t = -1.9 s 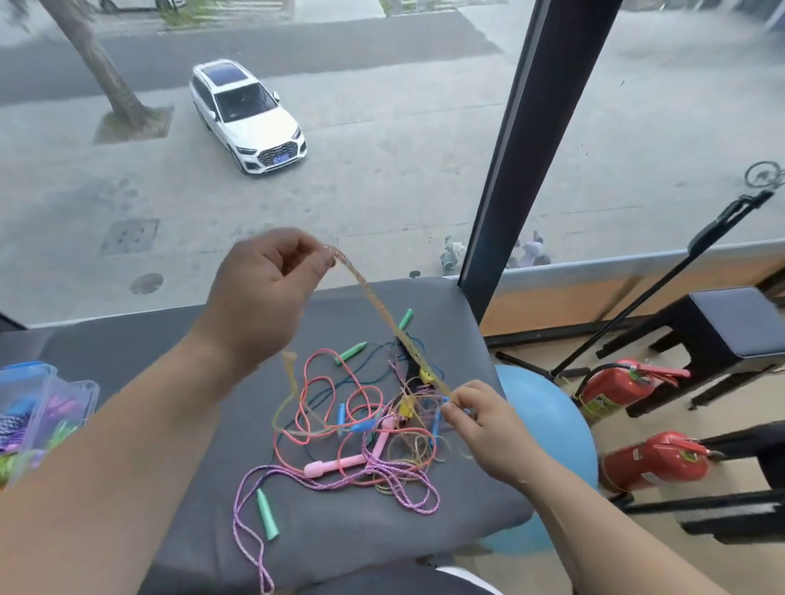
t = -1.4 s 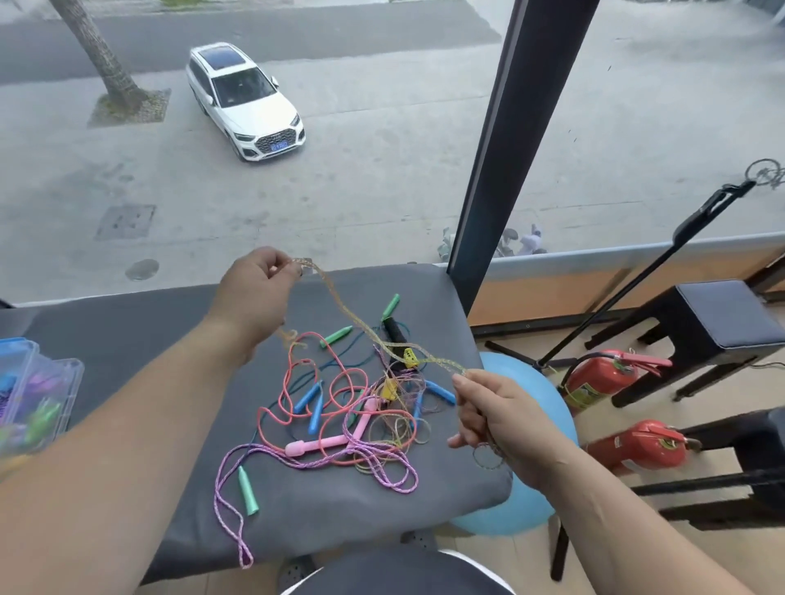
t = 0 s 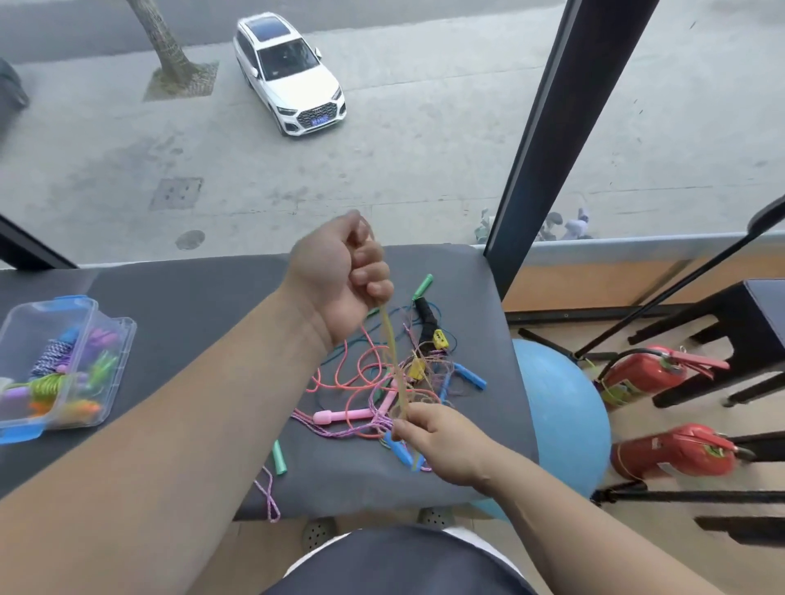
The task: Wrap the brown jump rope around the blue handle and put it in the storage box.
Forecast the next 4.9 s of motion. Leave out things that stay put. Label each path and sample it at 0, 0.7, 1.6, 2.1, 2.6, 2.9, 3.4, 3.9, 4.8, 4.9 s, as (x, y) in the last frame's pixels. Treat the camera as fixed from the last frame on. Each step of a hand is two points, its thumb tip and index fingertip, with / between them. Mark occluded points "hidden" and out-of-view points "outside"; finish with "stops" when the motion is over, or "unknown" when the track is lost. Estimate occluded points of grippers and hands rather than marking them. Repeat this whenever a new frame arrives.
brown jump rope with blue handles: (397, 399) (376, 387) (390, 397) (357, 359) (354, 358) (364, 371) (380, 412) (389, 405) (400, 411) (396, 428)
left hand: (360, 218)/(358, 238) (398, 414)/(387, 422) (388, 421)/(370, 403) (394, 330)/(368, 356) (356, 310)/(379, 345) (351, 317)/(369, 345) (394, 419)/(381, 395) (405, 432)/(379, 405) (404, 441)/(386, 414) (402, 459)/(385, 430)
right hand: (395, 422)/(402, 441) (452, 308)/(438, 320) (409, 380)/(421, 413) (386, 375)/(395, 399) (371, 374)/(381, 367) (359, 399)/(383, 379) (387, 429)/(393, 404) (405, 415)/(392, 367) (426, 404)/(443, 423) (422, 406)/(440, 418)

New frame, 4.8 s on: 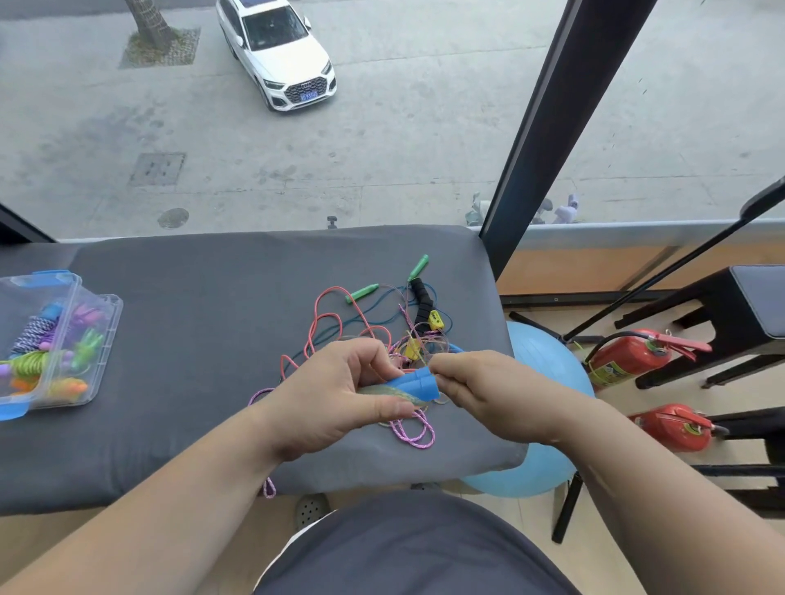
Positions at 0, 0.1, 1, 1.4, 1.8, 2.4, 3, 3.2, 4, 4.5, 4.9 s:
brown jump rope with blue handles: (407, 386) (404, 402) (388, 340) (389, 356) (383, 399) (398, 334) (423, 319) (453, 342) (338, 384) (283, 357) (251, 356)
left hand: (412, 415)/(394, 388) (411, 432)/(394, 404) (401, 356)/(374, 342) (393, 389)/(373, 355) (389, 422)/(367, 396) (404, 358)/(387, 342) (419, 329)/(403, 323) (455, 364)/(434, 350) (357, 407)/(331, 389) (287, 373)/(262, 359) (197, 404)/(210, 379)
right hand: (432, 380)/(451, 398) (427, 382)/(446, 394) (432, 356)/(436, 363) (414, 369)/(411, 381) (390, 362)/(397, 370) (414, 346)/(409, 348) (465, 359)/(474, 356) (468, 362)/(480, 367) (345, 359)/(356, 368) (307, 390)/(297, 383) (290, 393)/(294, 396)

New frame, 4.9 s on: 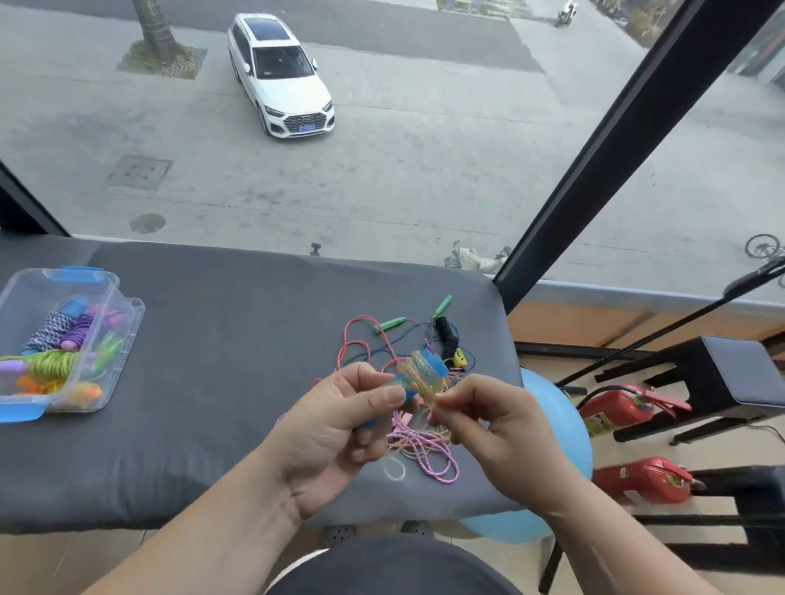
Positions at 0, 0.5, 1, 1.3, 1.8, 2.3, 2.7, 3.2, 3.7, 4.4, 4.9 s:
brown jump rope with blue handles: (417, 375) (405, 443) (387, 389) (406, 358) (421, 366) (415, 422) (390, 371) (423, 365) (430, 344) (414, 392) (431, 362)
left hand: (414, 413)/(385, 392) (403, 469)/(382, 442) (404, 407)/(385, 390) (401, 374)/(383, 368) (407, 377)/(395, 380) (412, 437)/(393, 415) (409, 379)/(375, 375) (415, 373)/(400, 372) (419, 346)/(392, 353) (422, 403)/(393, 390) (430, 368)/(415, 373)
right hand: (434, 412)/(440, 414) (408, 405)/(411, 407) (408, 372)/(403, 381) (425, 385)/(427, 389) (428, 397)/(428, 398) (406, 369)/(413, 369) (409, 362)/(418, 374) (435, 359)/(442, 370) (437, 378)/(448, 397) (418, 368)/(418, 375) (453, 367)/(442, 359)

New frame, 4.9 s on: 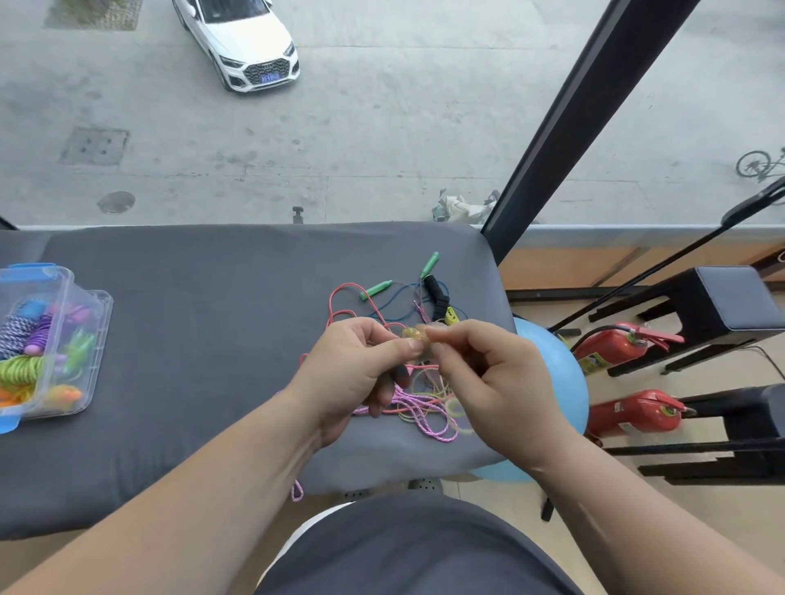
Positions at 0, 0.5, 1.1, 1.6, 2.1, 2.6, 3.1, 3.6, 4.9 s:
brown jump rope with blue handles: (415, 340) (417, 332) (444, 359) (397, 381) (403, 342) (425, 312) (452, 383) (412, 405) (402, 393)
left hand: (414, 345)/(398, 353) (398, 327)/(399, 340) (421, 358)/(412, 365) (398, 387)/(374, 377) (396, 330)/(389, 346) (400, 298)/(421, 312) (421, 369)/(395, 376) (412, 401)/(383, 391) (391, 386)/(368, 376)
right hand: (439, 344)/(425, 337) (436, 358)/(429, 348) (433, 380)/(437, 382) (393, 351)/(399, 354) (424, 355)/(414, 343) (429, 369)/(436, 362) (442, 400)/(430, 389) (401, 360)/(401, 365) (387, 381)/(395, 379)

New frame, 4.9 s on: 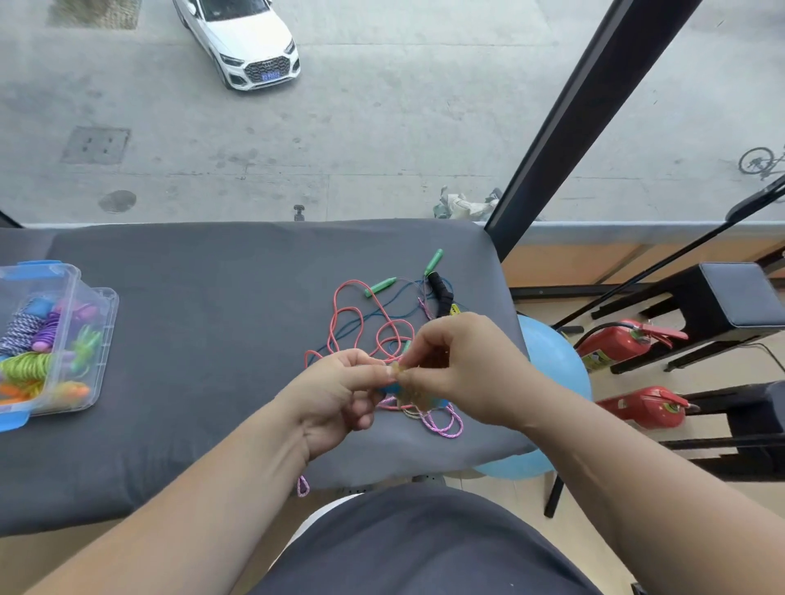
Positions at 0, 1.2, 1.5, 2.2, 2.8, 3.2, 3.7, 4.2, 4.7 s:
brown jump rope with blue handles: (412, 388) (400, 369) (386, 393) (424, 391) (426, 384) (431, 381) (432, 376) (422, 377) (409, 383)
left hand: (401, 381)/(378, 370) (408, 330)/(421, 338) (406, 352)/(419, 374) (433, 365)/(436, 372) (434, 368)/(423, 372) (437, 362)/(426, 367) (427, 324)/(428, 343) (426, 330)/(426, 349) (418, 333)/(422, 345)
right hand: (397, 375)/(405, 374) (435, 349)/(439, 348) (445, 357)/(446, 355) (460, 359)/(447, 349) (444, 358)/(440, 335) (446, 353)/(443, 351) (442, 344)/(438, 343) (447, 331)/(438, 331) (435, 343)/(434, 348)

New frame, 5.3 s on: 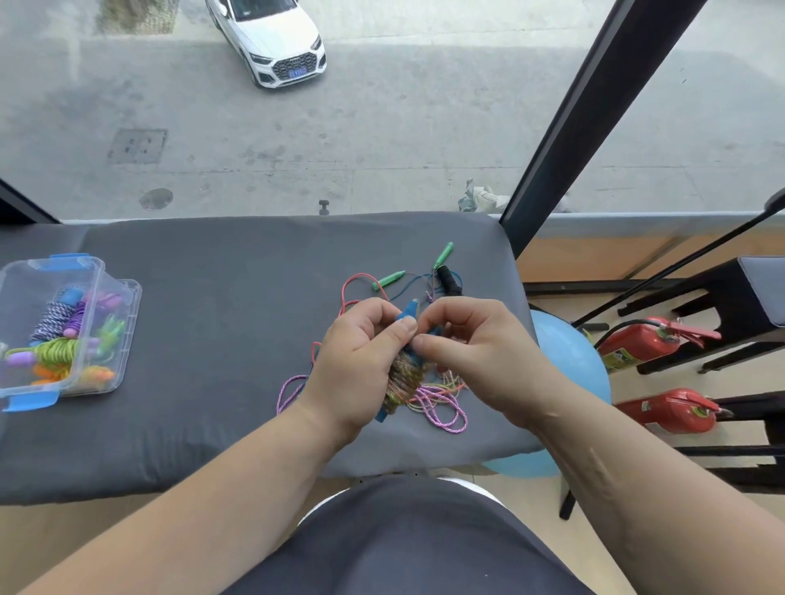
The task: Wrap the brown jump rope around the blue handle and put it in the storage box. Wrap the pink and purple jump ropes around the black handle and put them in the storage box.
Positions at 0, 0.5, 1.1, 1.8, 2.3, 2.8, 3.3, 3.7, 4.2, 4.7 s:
brown jump rope with blue handles: (402, 371) (427, 351) (220, 393) outside (27, 351) (37, 378) (48, 378) stops
left hand: (414, 318)/(412, 336) (412, 320)/(427, 319) (198, 369)/(203, 364) outside outside outside outside (83, 371)/(88, 357) (250, 402)/(254, 385) (320, 411)/(319, 394)
right hand: (415, 342)/(417, 346) (432, 317)/(445, 297) (222, 363)/(219, 354) outside outside/(6, 337) (28, 377)/(21, 360) (8, 375)/(32, 362) (132, 396)/(152, 384) (303, 426)/(317, 416) (391, 420)/(399, 411)

